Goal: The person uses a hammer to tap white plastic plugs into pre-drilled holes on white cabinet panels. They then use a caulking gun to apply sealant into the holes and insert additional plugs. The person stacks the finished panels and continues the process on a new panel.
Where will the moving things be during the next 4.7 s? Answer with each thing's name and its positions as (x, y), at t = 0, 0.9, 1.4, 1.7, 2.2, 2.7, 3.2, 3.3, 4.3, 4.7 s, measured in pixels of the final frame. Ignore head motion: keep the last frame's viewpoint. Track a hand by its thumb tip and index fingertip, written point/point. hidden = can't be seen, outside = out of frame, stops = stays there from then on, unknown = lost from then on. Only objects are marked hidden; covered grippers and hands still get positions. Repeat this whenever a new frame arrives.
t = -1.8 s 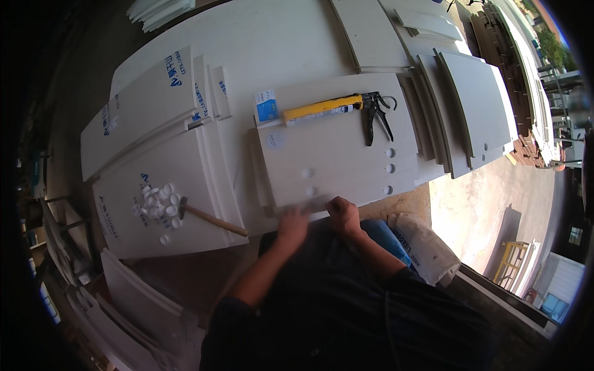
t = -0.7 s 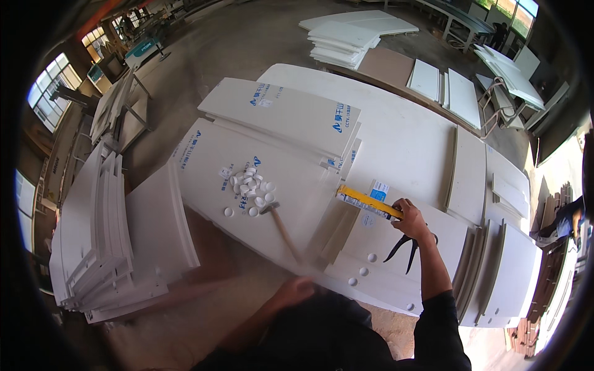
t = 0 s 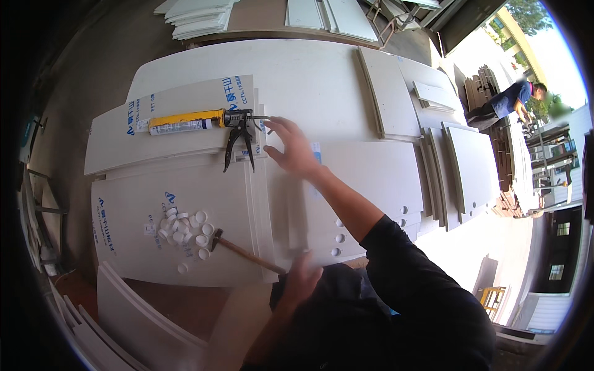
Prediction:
wide white panel with blue sticker: (362, 188) (368, 200) (371, 202) (371, 203) (364, 203) (369, 204) (421, 200) (426, 196) (484, 167) (480, 168)
left hand: (319, 268)/(309, 253) (303, 225)/(296, 220) (333, 198)/(324, 196) (340, 193)/(330, 192) (309, 220)/(300, 218) (309, 215)/(300, 214) (388, 175)/(373, 175) (394, 175)/(378, 175) (458, 177)/(448, 170) (471, 145)/(464, 132)
right hand: (273, 150)/(274, 124) (396, 219)/(406, 212) (396, 233)/(403, 228) (393, 232)/(398, 230) (404, 224)/(408, 231) (414, 225)/(411, 233) (451, 229)/(443, 236) (455, 226)/(447, 232) (497, 188)/(496, 190) (477, 192)/(478, 197)

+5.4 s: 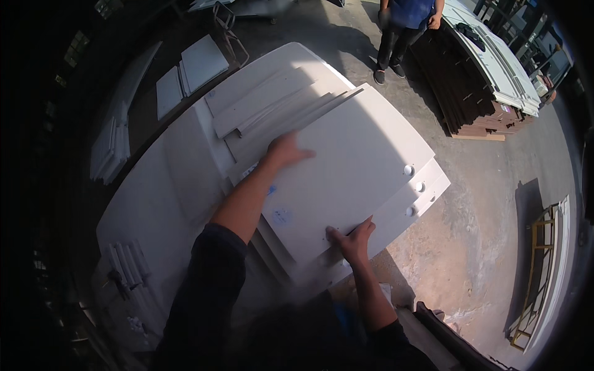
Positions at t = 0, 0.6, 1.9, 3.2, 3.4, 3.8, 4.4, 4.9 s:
wide white panel with blue sticker: (339, 172) (308, 188) stops
stack of narrow white drilled panels: hidden (209, 300) (202, 299) (200, 287) (198, 289) (200, 288) (198, 289) (194, 286)
left hand: (309, 157)/(293, 136) (242, 319)/(239, 317) (195, 322)/(187, 320) (192, 318)/(187, 317) (189, 316)/(182, 312) (184, 310)/(179, 308) (193, 317)/(173, 307) (160, 317)/(157, 316)
right hand: (328, 231)/(368, 212) (371, 238)/(391, 222) (262, 289)/(250, 266) (258, 289)/(242, 261) (254, 282)/(242, 261) (253, 273)/(244, 258) (254, 278)/(243, 257) (257, 311)/(258, 297)

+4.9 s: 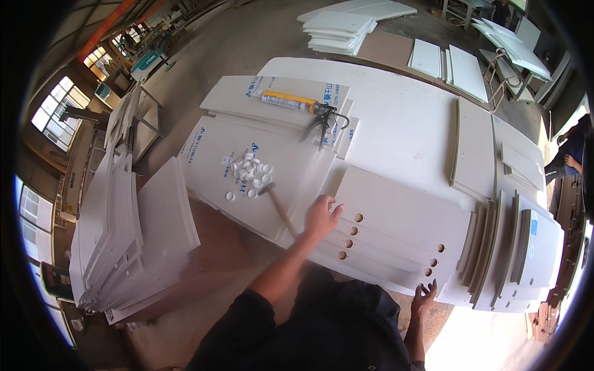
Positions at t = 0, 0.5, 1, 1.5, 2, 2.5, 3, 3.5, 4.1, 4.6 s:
yellow and black caulking gun: (303, 105) (303, 105) (335, 129) (429, 278) (398, 267) (387, 254) (389, 253) (386, 254) (384, 268) (379, 265)
left hand: (341, 207)/(331, 199) (311, 131)/(316, 137) (319, 172)/(331, 178) (396, 313)/(402, 308) (390, 248)/(397, 250) (382, 240)/(390, 241) (383, 239)/(393, 242) (383, 238)/(391, 242) (379, 253)/(387, 256) (377, 250)/(384, 254)
right hand: (419, 289)/(436, 279) (367, 307)/(379, 300) (362, 284)/(373, 255) (408, 325)/(421, 303) (406, 308)/(403, 302) (393, 293)/(398, 284) (399, 289)/(402, 282) (402, 296)/(397, 288) (390, 304)/(394, 298) (400, 300)/(392, 295)

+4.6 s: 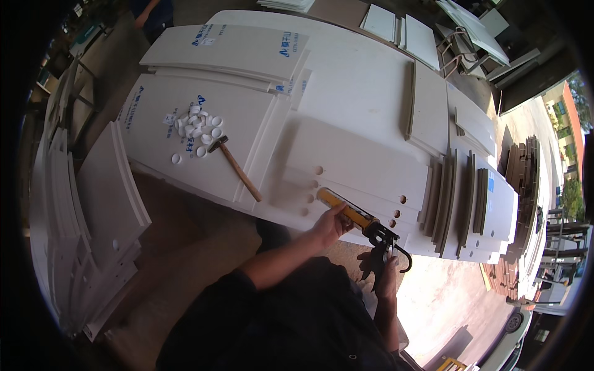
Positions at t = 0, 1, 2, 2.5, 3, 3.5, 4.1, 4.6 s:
yellow and black caulking gun: (355, 217) (352, 229) (347, 241) (361, 247) (436, 256) (429, 243) (437, 250) (425, 254)
left hand: (345, 203)/(351, 206) (340, 216)/(347, 220) (329, 232)/(337, 232) (339, 229)/(351, 234) (313, 239)/(315, 235) (300, 233)/(302, 231) (301, 234)/(303, 232) (304, 234)/(307, 232)
right hand: (383, 252)/(370, 248) (377, 263)/(368, 255) (362, 274)/(359, 269) (373, 284)/(373, 274) (423, 285)/(427, 280) (422, 269)/(425, 265) (441, 282)/(433, 276) (420, 282)/(421, 279)

